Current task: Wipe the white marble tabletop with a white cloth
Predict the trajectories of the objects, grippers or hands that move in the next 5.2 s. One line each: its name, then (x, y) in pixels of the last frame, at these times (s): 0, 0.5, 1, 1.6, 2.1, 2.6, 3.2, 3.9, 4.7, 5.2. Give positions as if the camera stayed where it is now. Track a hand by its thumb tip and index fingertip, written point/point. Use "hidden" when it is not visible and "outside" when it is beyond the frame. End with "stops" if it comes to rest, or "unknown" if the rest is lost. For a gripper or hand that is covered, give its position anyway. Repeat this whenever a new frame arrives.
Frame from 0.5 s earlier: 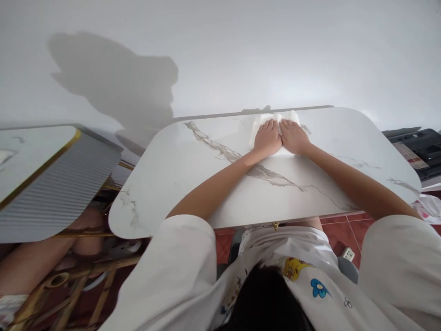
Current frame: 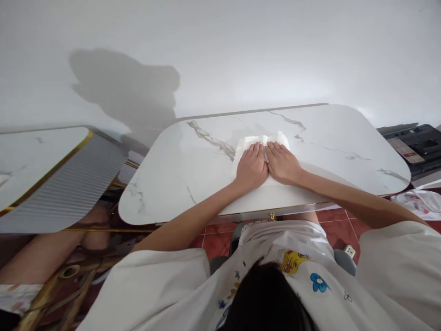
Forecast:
white cloth: (264, 158) (296, 168) (274, 129) (293, 115) (292, 141) (293, 175) (311, 142) (293, 115) (315, 131) (317, 171)
left hand: (264, 161)/(264, 145) (299, 170)/(298, 153) (275, 130)/(273, 118) (295, 115)/(293, 105) (294, 141)/(293, 127) (295, 177)/(293, 157) (314, 141)/(312, 128) (296, 112)/(292, 104) (318, 130)/(315, 117) (322, 171)/(316, 151)
right hand: (268, 160)/(265, 146) (303, 170)/(300, 154) (279, 130)/(275, 123) (297, 115)/(295, 108) (297, 143)/(295, 130) (300, 178)/(295, 161) (318, 142)/(313, 130) (299, 112)/(294, 106) (322, 131)/(316, 121) (325, 171)/(317, 155)

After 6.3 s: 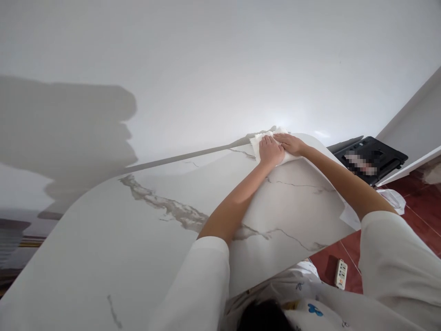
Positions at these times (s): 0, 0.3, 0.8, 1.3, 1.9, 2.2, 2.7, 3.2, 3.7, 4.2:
white cloth: (274, 148) (283, 141) (291, 148) (315, 190) (339, 172) (312, 149) (264, 147) (168, 174) (105, 195) (50, 275)
left hand: (279, 145)/(269, 136) (288, 139)/(278, 130) (297, 146)/(288, 137) (326, 189)/(321, 170) (349, 171)/(337, 157) (320, 147)/(312, 137) (266, 147)/(261, 137) (171, 175)/(170, 161) (96, 194)/(110, 177) (33, 281)/(58, 241)
right hand: (279, 143)/(271, 137) (288, 137)/(282, 131) (298, 145)/(293, 137) (325, 187)/(314, 173) (350, 169)/(342, 159) (322, 146)/(316, 139) (270, 145)/(266, 140) (171, 168)/(171, 162) (97, 193)/(106, 177) (32, 279)/(48, 245)

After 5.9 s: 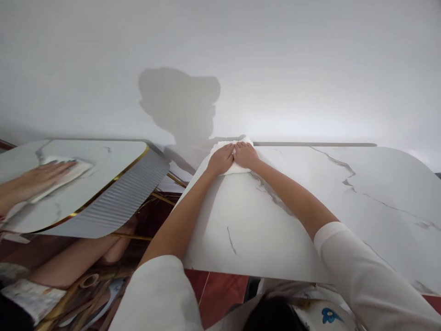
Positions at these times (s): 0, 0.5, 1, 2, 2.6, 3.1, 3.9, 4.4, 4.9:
white cloth: (233, 154) (254, 154) (242, 186) (253, 214) (254, 161) (267, 151) (260, 197) (271, 232) (288, 182)
left hand: (231, 154)/(235, 146) (253, 153)/(256, 144) (241, 185)/(246, 171) (253, 215)/(256, 195) (253, 160)/(255, 151) (267, 149)/(271, 141) (260, 197)/(262, 181) (271, 234)/(272, 210) (291, 181)/(291, 167)
right hand: (235, 152)/(234, 147) (256, 152)/(257, 143) (243, 185)/(247, 169) (257, 216)/(257, 195) (256, 159)/(255, 153) (271, 148)/(269, 142) (264, 197)/(264, 180) (278, 235)/(274, 211) (295, 180)/(291, 166)

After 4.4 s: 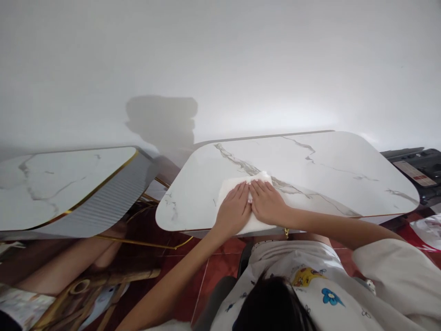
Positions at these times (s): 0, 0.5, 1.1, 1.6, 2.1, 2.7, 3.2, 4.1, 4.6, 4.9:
white cloth: (247, 200) (262, 165) (256, 143) (272, 143) (272, 163) (278, 203) (294, 179) (281, 141) (293, 147) (291, 159)
left hand: (247, 201)/(248, 185) (264, 163)/(264, 153) (257, 142)/(258, 135) (272, 142)/(273, 134) (273, 163)/(272, 153) (281, 203)/(280, 186) (296, 178)/(294, 166) (282, 137)/(281, 134) (294, 143)/(291, 136) (293, 157)/(290, 148)
right hand: (252, 200)/(249, 185) (267, 161)/(264, 152) (261, 140)/(258, 134) (276, 140)/(274, 133) (276, 162)/(274, 152) (286, 200)/(280, 184) (299, 177)/(293, 165) (286, 137)/(283, 135) (298, 143)/(295, 137) (297, 156)/(293, 148)

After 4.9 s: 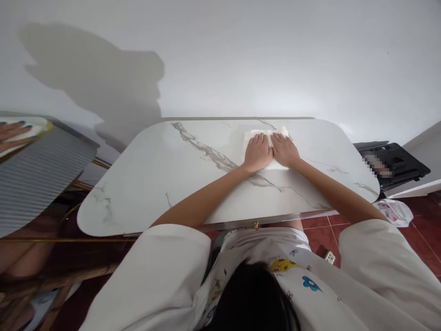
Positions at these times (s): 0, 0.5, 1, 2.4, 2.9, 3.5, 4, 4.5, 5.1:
white cloth: (267, 148) (255, 184) (283, 184) (282, 131) (279, 159) (298, 189) (292, 151) (282, 130) (296, 132)
left hand: (269, 147)/(266, 135) (256, 182)/(256, 165) (284, 181)/(284, 165) (285, 129)/(283, 120) (282, 159)/(279, 145) (305, 186)/(301, 167) (295, 147)/(292, 135) (284, 125)/(284, 120) (301, 126)/(299, 121)
right hand: (273, 145)/(270, 136) (262, 182)/(257, 166) (290, 180)/(284, 164) (288, 129)/(285, 121) (286, 158)/(281, 146) (306, 185)/(299, 168) (297, 147)/(294, 137) (286, 125)/(284, 119) (303, 127)/(299, 122)

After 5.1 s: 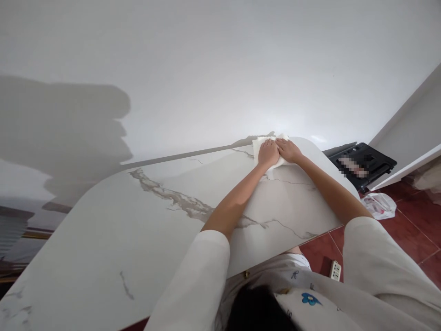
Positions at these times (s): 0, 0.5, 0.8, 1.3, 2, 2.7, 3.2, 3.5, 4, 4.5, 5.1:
white cloth: (273, 152) (282, 185) (289, 215) (302, 190) (275, 151) (294, 161) (313, 197) (333, 196) (318, 160) (289, 147) (234, 154)
left hand: (276, 147)/(274, 141) (284, 182)/(281, 168) (292, 213)/(287, 192) (307, 187)/(300, 172) (281, 148)/(276, 140) (300, 158)/(296, 148) (322, 197)/(315, 178) (342, 197)/(333, 178) (324, 160)/(320, 149) (293, 146)/(290, 137) (234, 154)/(233, 144)
right hand: (278, 147)/(274, 141) (287, 180)/(281, 168) (297, 209)/(286, 193) (307, 183)/(298, 171) (281, 146)/(276, 140) (301, 156)/(295, 148) (321, 191)/(312, 177) (340, 190)/(330, 177) (325, 157)/(319, 149) (294, 143)/(289, 137) (238, 150)/(234, 144)

